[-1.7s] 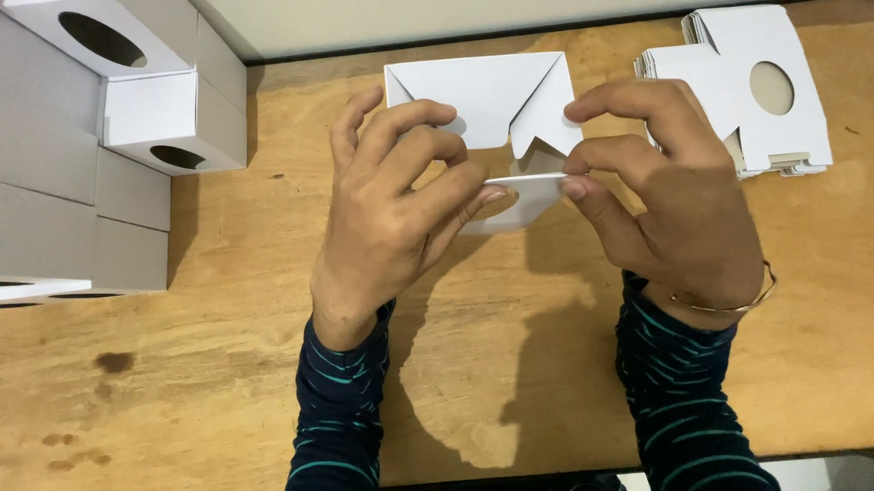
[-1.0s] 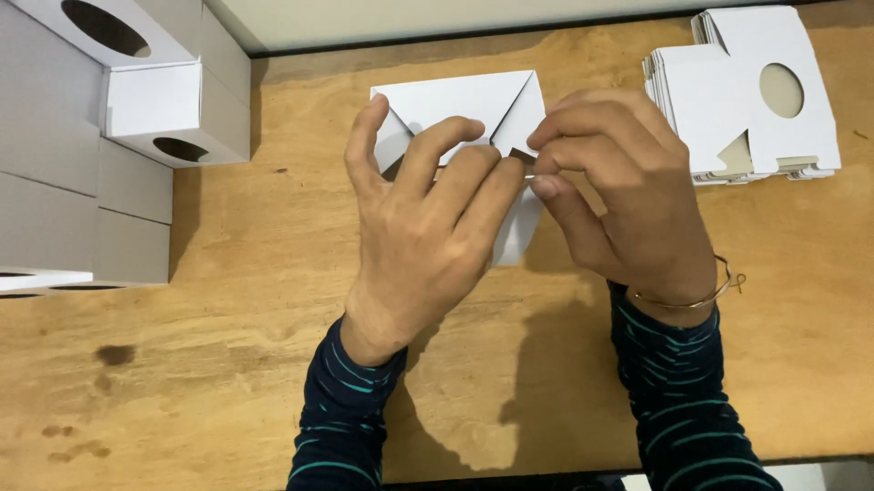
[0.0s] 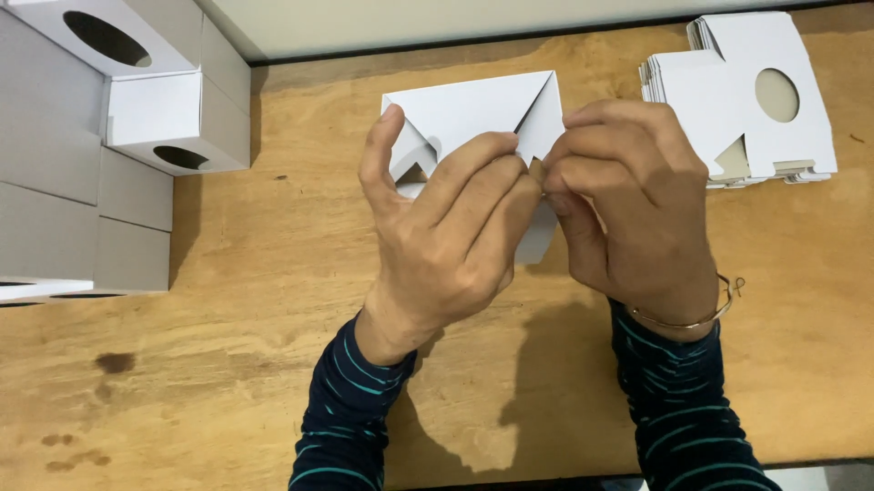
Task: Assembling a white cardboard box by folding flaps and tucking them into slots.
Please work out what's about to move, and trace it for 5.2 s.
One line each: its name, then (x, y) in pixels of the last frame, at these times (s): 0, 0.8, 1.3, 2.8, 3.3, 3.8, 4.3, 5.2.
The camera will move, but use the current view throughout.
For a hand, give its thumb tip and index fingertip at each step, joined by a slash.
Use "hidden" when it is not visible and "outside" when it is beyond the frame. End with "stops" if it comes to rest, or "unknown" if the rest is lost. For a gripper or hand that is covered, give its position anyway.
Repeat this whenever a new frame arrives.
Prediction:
white cardboard box with oval window: (472, 153) (487, 143) (494, 140) (533, 135) (584, 122) (583, 135) (590, 122) (598, 133)
left hand: (531, 170)/(531, 188) (519, 170)/(515, 171) (536, 178)/(521, 167) (528, 166)/(514, 178) (521, 169)/(516, 168) (519, 165)/(508, 166) (505, 178)/(525, 172) (532, 167)/(522, 163)
right hand: (556, 180)/(552, 179) (565, 166)/(563, 166) (546, 165)/(549, 162) (562, 153)/(560, 160) (592, 157)/(593, 158) (571, 151)/(577, 159) (556, 166)/(558, 177) (568, 154)/(559, 167)

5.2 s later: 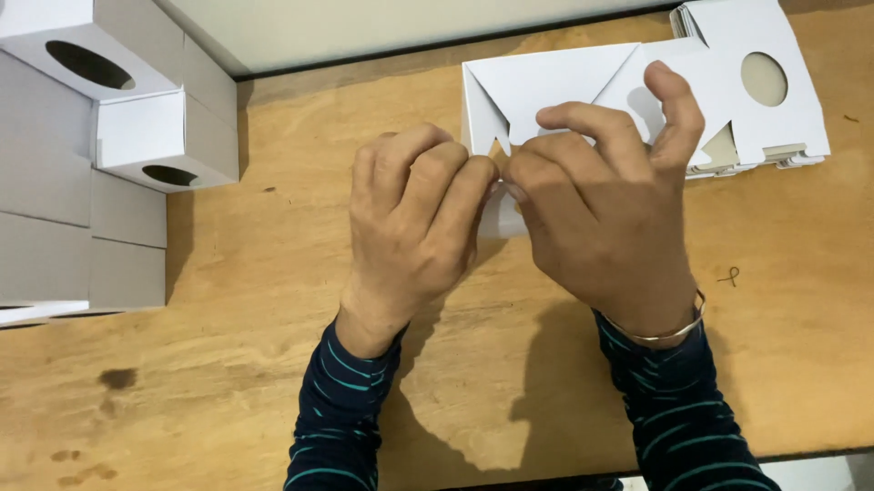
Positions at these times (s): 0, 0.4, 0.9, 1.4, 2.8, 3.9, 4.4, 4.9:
white cardboard box with oval window: (554, 134) (535, 135) (508, 139) (516, 142) (507, 136) (472, 132) (463, 126) (465, 127)
left hand: (487, 172)/(482, 168) (482, 189)/(476, 177) (476, 198)/(467, 177) (482, 180)/(475, 169) (490, 168)/(484, 163) (452, 171)/(464, 174) (455, 170)/(462, 170) (459, 165)/(467, 175)
right hand: (528, 156)/(522, 169) (515, 171)/(513, 179) (512, 173)/(514, 175) (515, 172)/(527, 167) (515, 164)/(520, 159) (504, 162)/(512, 162) (511, 159)/(510, 158) (512, 168)/(515, 160)

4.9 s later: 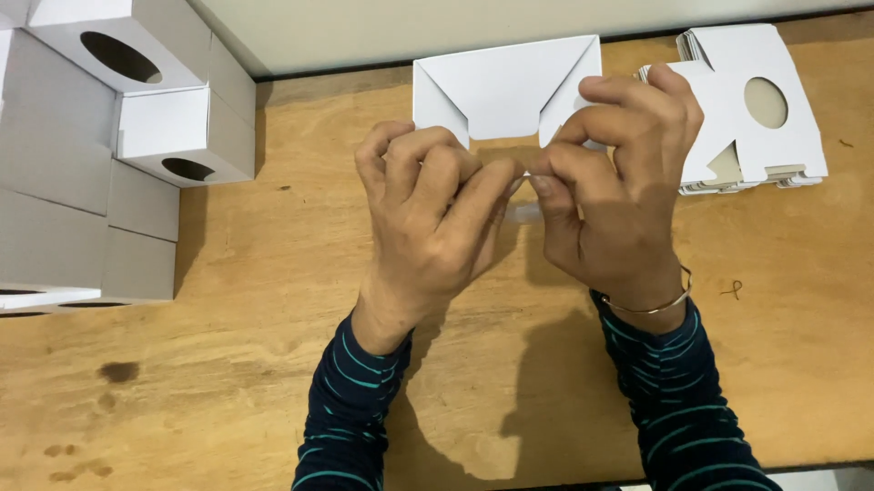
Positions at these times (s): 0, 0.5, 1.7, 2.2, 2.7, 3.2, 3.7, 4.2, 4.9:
white cardboard box with oval window: (507, 127) (489, 130) (449, 137) (446, 138) (436, 132) (437, 135) (453, 136) (476, 127) (534, 120)
left hand: (500, 162)/(505, 173) (485, 170)/(498, 175) (496, 151)/(489, 158) (484, 152)/(496, 161) (458, 155)/(488, 167) (481, 150)/(499, 167) (501, 145)/(489, 171) (493, 168)/(476, 176) (451, 161)/(436, 161)
right hand: (551, 168)/(549, 161) (539, 174)/(536, 166) (517, 171)/(517, 166) (527, 175)/(527, 168) (533, 167)/(533, 167) (520, 173)/(523, 176) (537, 178)/(539, 178) (566, 174)/(568, 169) (634, 144)/(634, 151)

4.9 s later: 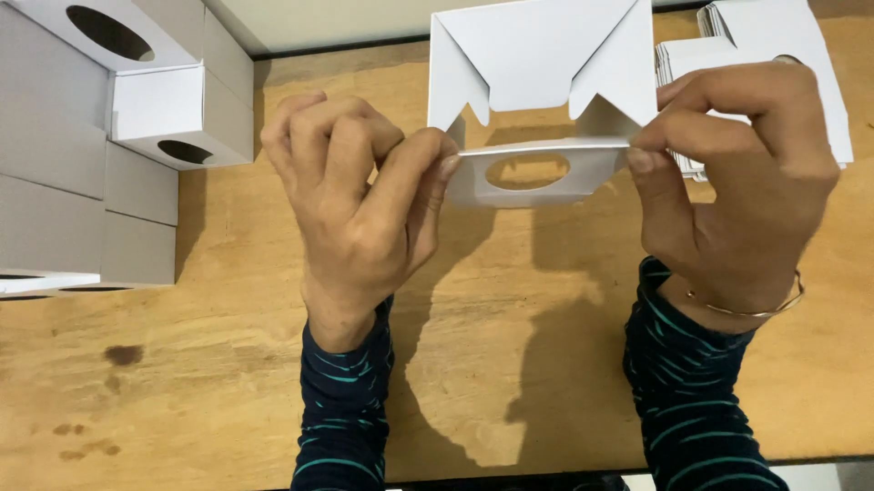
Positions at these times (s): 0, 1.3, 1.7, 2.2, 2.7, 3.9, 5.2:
white cardboard box with oval window: (541, 101) (522, 86) (562, 104) (550, 115) (560, 110) (580, 124) (578, 117)
left hand: (450, 146)/(436, 146) (477, 151)/(471, 140) (475, 172)/(411, 100) (456, 191)/(468, 194) (469, 196)/(490, 170) (495, 229)/(505, 153) (491, 201)/(514, 143)
right hand: (648, 128)/(648, 135) (654, 126)/(708, 81) (603, 172)/(626, 44) (593, 180)/(612, 80) (598, 177)/(647, 95) (607, 186)/(678, 93) (646, 166)/(662, 57)

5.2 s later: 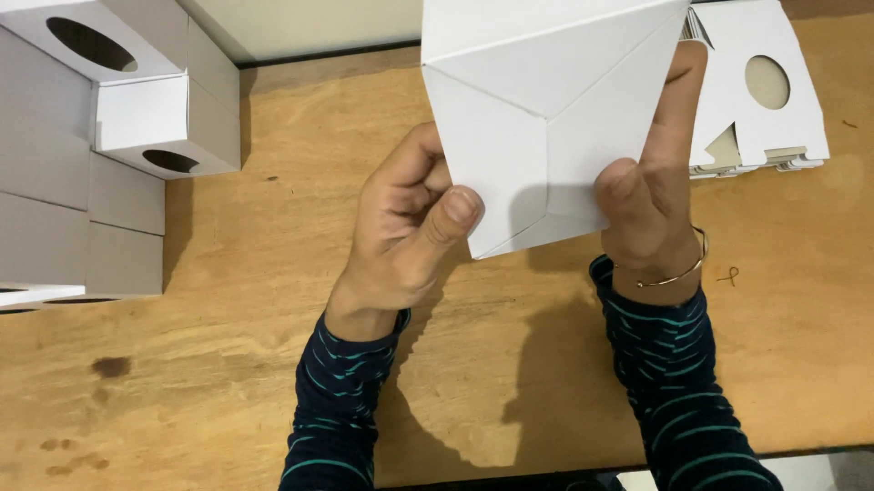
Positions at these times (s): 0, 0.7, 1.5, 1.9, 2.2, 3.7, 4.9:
white cardboard box with oval window: (549, 116) (561, 97) (585, 105) (578, 116) (523, 139) (553, 117) (546, 101)
left hand: (467, 200)/(489, 143) (472, 182)/(482, 124) (490, 183)/(496, 162) (492, 257)/(449, 85) (470, 276)/(392, 41) (496, 192)/(466, 158) (476, 157)/(488, 162)
right hand: (614, 162)/(629, 56) (593, 179)/(672, 7) (643, 103)/outside (639, 115)/(752, 62) (565, 184)/(652, 142) (487, 215)/(545, 185) (532, 155)/(524, 170)

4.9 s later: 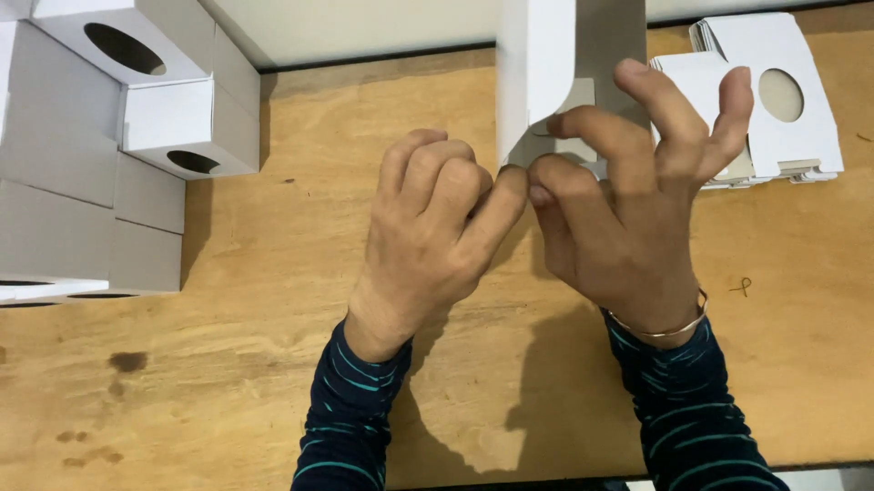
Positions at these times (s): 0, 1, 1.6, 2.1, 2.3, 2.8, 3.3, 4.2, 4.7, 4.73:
white cardboard box with oval window: (571, 116) (570, 121) (539, 116) (525, 117) (500, 115) (504, 117) (504, 124) (492, 127) (505, 126) (502, 124)
left hand: (501, 168)/(512, 173) (497, 167)/(524, 182) (516, 167)/(520, 181) (478, 168)/(527, 180) (519, 173)/(515, 179) (484, 170)/(524, 186) (472, 182)/(532, 193) (511, 188)/(534, 203) (533, 193)/(523, 197) (530, 194)/(526, 199)
right hand: (555, 167)/(545, 181) (558, 177)/(556, 185) (549, 165)/(549, 180) (558, 174)/(554, 175) (561, 174)/(557, 152) (571, 177)/(573, 163) (557, 182)/(560, 183) (556, 195)/(554, 191) (563, 191)/(563, 185) (561, 195)/(560, 188)

